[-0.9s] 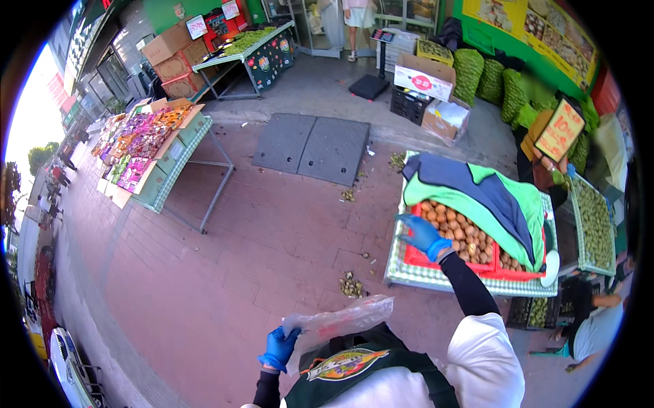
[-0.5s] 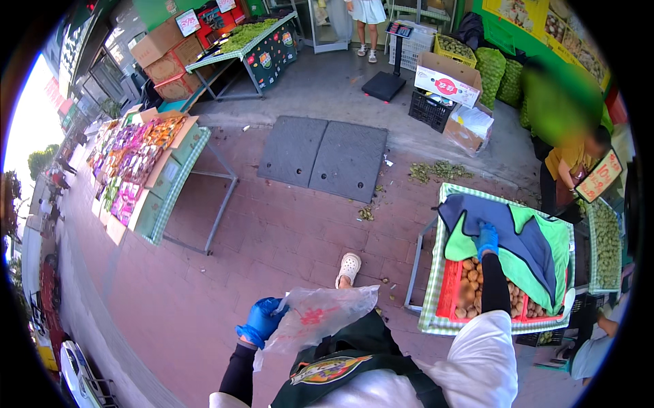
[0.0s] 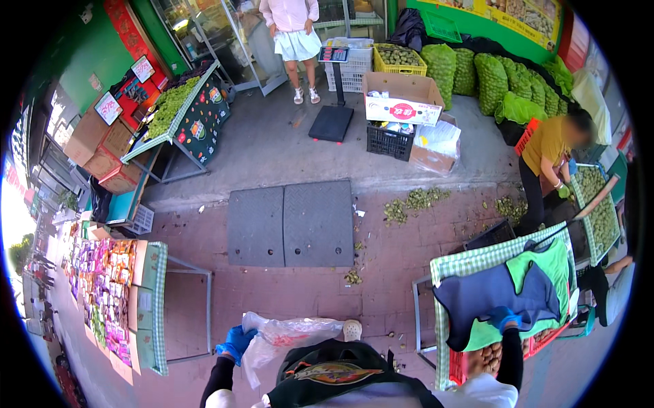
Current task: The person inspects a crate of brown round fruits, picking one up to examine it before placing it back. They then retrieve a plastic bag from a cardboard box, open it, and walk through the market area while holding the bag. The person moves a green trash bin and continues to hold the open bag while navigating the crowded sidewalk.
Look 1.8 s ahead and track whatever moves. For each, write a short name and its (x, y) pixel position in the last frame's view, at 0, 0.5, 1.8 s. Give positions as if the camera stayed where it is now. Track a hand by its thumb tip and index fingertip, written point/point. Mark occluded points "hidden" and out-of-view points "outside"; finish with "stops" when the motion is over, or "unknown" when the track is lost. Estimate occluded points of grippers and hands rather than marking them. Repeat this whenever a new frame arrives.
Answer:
translucent plastic bag with red print: (286, 335) (202, 201) (219, 54)
green and navy cloth: (503, 296) (506, 219) hidden
left hand: (256, 331)/(255, 329) (184, 176)/(180, 180) (213, 53)/(212, 55)
right hand: (486, 323)/(490, 317) (408, 229)/(414, 224) (260, 30)/(259, 31)

